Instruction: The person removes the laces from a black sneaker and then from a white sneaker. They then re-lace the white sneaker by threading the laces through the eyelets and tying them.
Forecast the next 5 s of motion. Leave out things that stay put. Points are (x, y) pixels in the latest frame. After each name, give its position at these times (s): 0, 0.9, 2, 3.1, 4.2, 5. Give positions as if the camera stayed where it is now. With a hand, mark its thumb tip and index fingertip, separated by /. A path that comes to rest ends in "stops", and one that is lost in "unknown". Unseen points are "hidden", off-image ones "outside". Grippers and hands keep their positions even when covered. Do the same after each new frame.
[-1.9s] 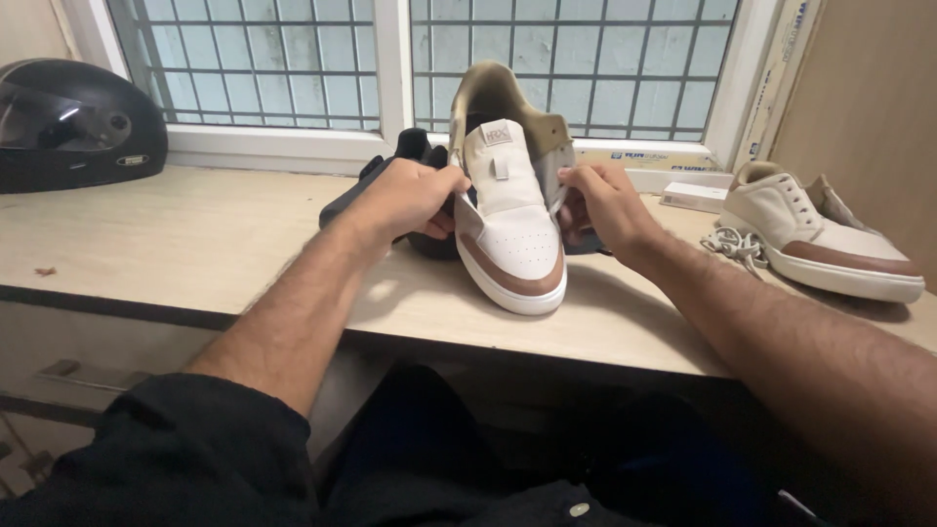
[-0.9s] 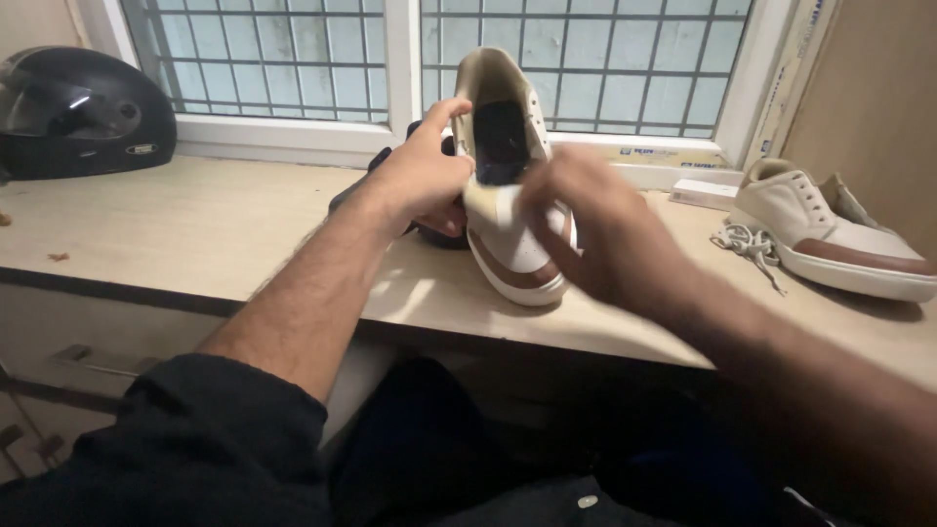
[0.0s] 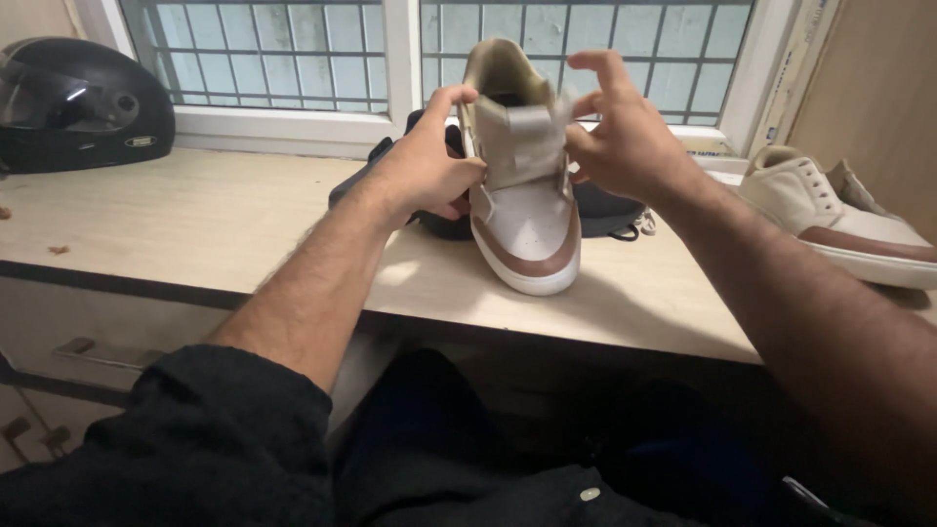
white shoelace: (644, 224) hidden (649, 216) (582, 183) (640, 259) (645, 281)
left hand: (479, 173)/(472, 96) (520, 159)/(484, 79) (529, 188)/(489, 112) (549, 134)/(556, 123) (526, 90)/(541, 87) (542, 153)/(555, 150)
right hand: (570, 133)/(579, 66) (579, 148)/(541, 137) (634, 223)/(639, 203) (585, 179)/(583, 182) (632, 177)/(629, 185) (641, 198)/(654, 202)

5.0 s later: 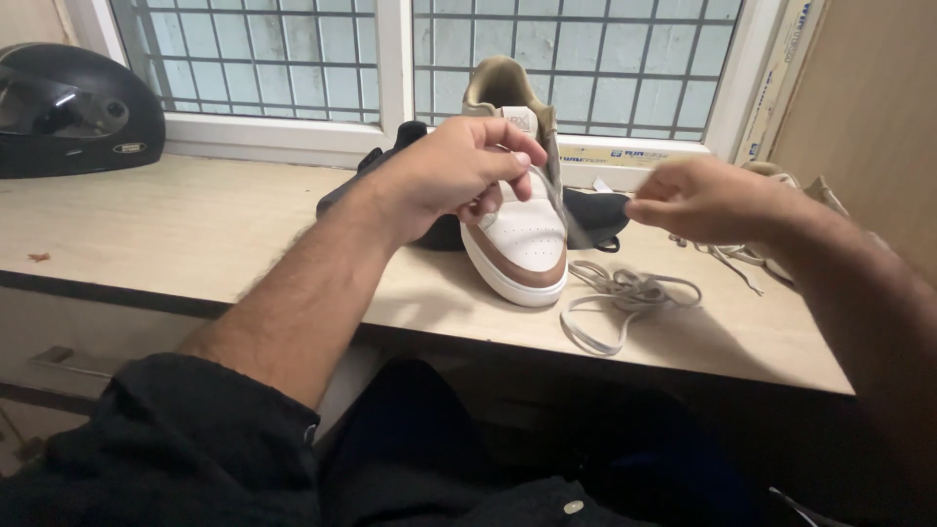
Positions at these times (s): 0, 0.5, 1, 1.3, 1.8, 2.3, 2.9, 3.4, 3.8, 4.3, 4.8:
white shoelace: (627, 293) (621, 289) (613, 296) (621, 294) (652, 297) (648, 300) (658, 304) (656, 303) (657, 306) (653, 306) (665, 305)
left hand: (526, 166)/(539, 163) (479, 151)/(486, 146) (449, 202)/(450, 134) (458, 204)/(443, 168) (488, 79)/(467, 73) (589, 131)/(571, 169) (580, 151)/(560, 170) (595, 111)/(558, 179) (600, 100)/(580, 164) (607, 109)/(579, 158) (595, 135)/(574, 157)
right hand: (625, 210)/(637, 214) (590, 184)/(589, 220) (575, 237)/(576, 262) (584, 218)/(571, 242) (630, 150)/(627, 195) (597, 155)/(575, 121) (591, 162)/(587, 195) (596, 157)/(579, 156) (601, 145)/(596, 155) (602, 148)/(590, 149) (625, 144)/(624, 167)

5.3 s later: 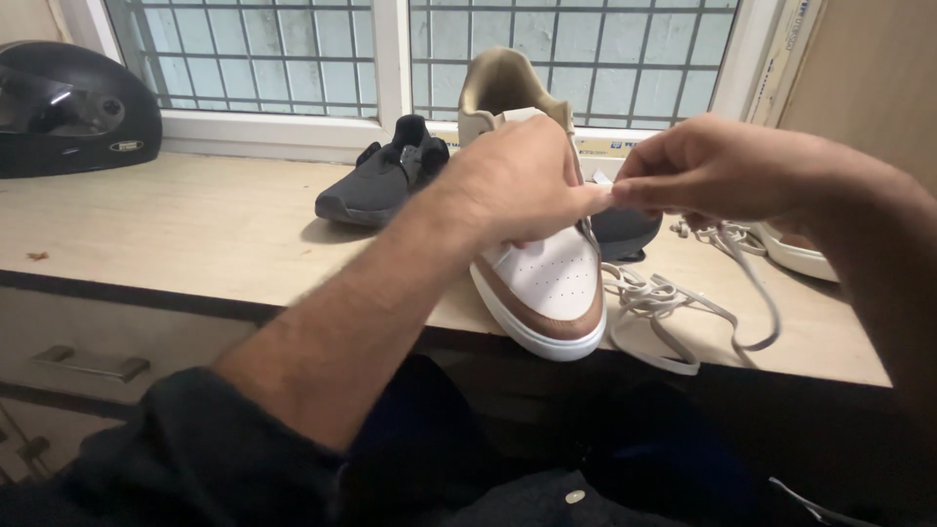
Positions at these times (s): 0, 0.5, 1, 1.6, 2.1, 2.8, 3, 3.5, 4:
white sneaker with brown toe trim: (537, 242) (544, 199) (537, 159) (548, 182) (547, 182) (556, 185) stops
white shoelace: (666, 297) (671, 302) (655, 302) (657, 305) (657, 304) (648, 300) stops
left hand: (591, 205)/(563, 214) (563, 154)/(558, 159) (525, 94)/(513, 106) (529, 159)/(537, 160) (529, 165)/(537, 165) (547, 166)/(550, 169) stops
right hand: (615, 194)/(628, 209) (628, 148)/(628, 176) (583, 111)/(571, 129) (567, 185)/(569, 174) (588, 165)/(588, 178) (577, 163)/(576, 151) (588, 162)/(588, 152) (581, 170)/(589, 167) (575, 182)/(590, 177)

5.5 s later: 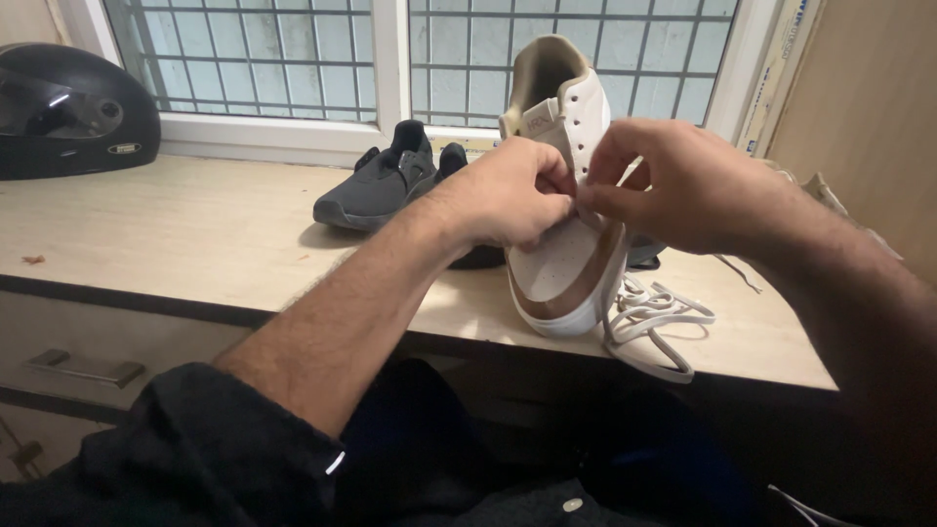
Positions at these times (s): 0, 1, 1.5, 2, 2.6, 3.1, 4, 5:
white sneaker with brown toe trim: (565, 198) (578, 211) (577, 211) (576, 212) (582, 207) (581, 209) (579, 204) (588, 205)
white shoelace: (647, 307) (646, 305) (646, 304) (640, 305) (639, 301) (636, 297) (625, 246) (616, 225)
left hand: (568, 204)/(571, 199) (548, 221)/(549, 216) (533, 201)/(532, 202) (511, 166)/(499, 151) (566, 231)/(550, 228) (543, 211)/(535, 215) (520, 158)/(493, 146) (551, 238)/(544, 227)
right hand: (586, 203)/(598, 177) (611, 238)/(616, 224) (607, 244)/(614, 225) (614, 241)/(620, 228) (595, 228)/(608, 213) (632, 200)/(621, 193) (622, 194)/(613, 182) (633, 192)/(659, 113)

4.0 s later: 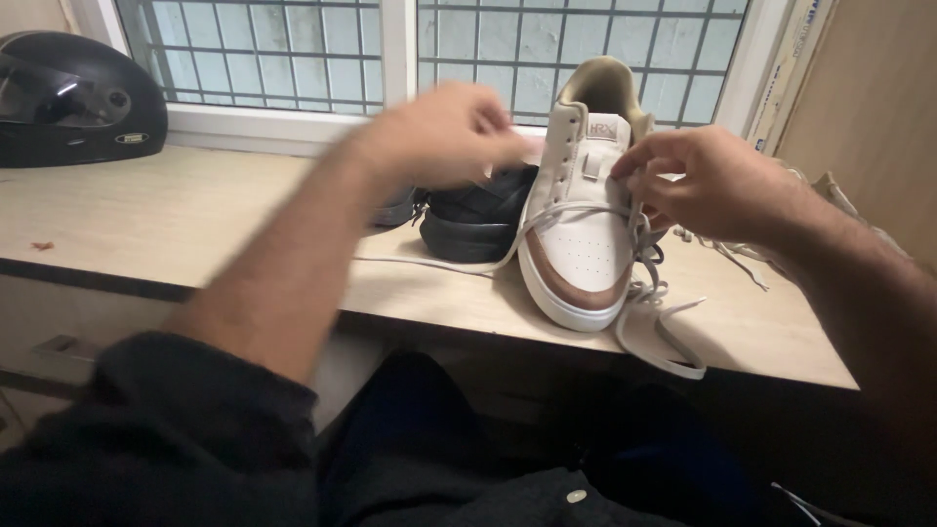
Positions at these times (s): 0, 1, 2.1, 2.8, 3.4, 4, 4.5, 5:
white sneaker with brown toe trim: (587, 199) (597, 200) (564, 208) (556, 204) (547, 200) (555, 204) (566, 208) (572, 211)
white shoelace: (632, 242) (624, 221) (535, 189) (531, 240) (529, 250) (575, 236) (585, 246) (542, 182)
left hand: (530, 151)/(502, 140) (560, 233)/(553, 221) (466, 54)/(466, 63) (505, 190)/(519, 193) (490, 201)/(500, 197) (483, 200)/(504, 201) (498, 198)/(509, 201) (401, 68)/(411, 60)
right hand: (631, 189)/(622, 177) (643, 188)/(670, 109) (575, 275)/(599, 162) (568, 260)/(572, 225) (563, 241)/(559, 230) (699, 218)/(667, 214) (741, 105)/(735, 71) (639, 189)/(643, 186)

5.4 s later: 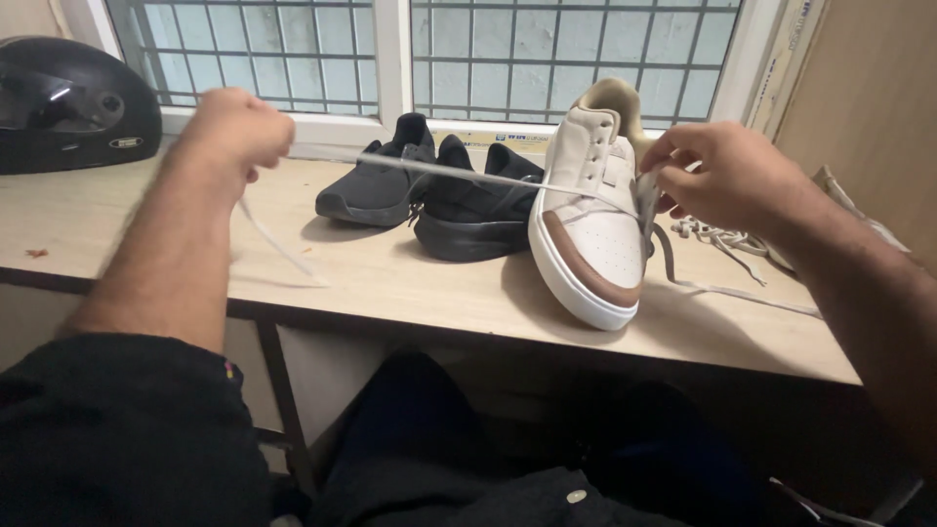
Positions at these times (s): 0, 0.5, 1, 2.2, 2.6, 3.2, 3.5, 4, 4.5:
white sneaker with brown toe trim: (590, 205) (595, 204) (588, 210) (588, 210) (588, 210) (588, 210) (588, 210) (589, 204) (586, 224)
white shoelace: (545, 186) (597, 214) (558, 206) (567, 181) (642, 215) (649, 216) (653, 227) (655, 241) (644, 282)
left hand: (287, 122)/(279, 117) (583, 219)/(550, 235) (560, 160)/(554, 188) (572, 165)/(555, 187) (546, 146)/(543, 139) (543, 136)/(551, 133) (584, 153)/(589, 132) (572, 215)/(539, 203) (562, 186)/(552, 186)
right hand: (662, 177)/(649, 172) (613, 203)/(610, 162) (564, 193)/(560, 162) (584, 195)/(582, 188) (634, 171)/(636, 148) (669, 160)/(682, 153) (598, 172)/(602, 173) (627, 162)/(621, 171) (627, 132)/(596, 144)

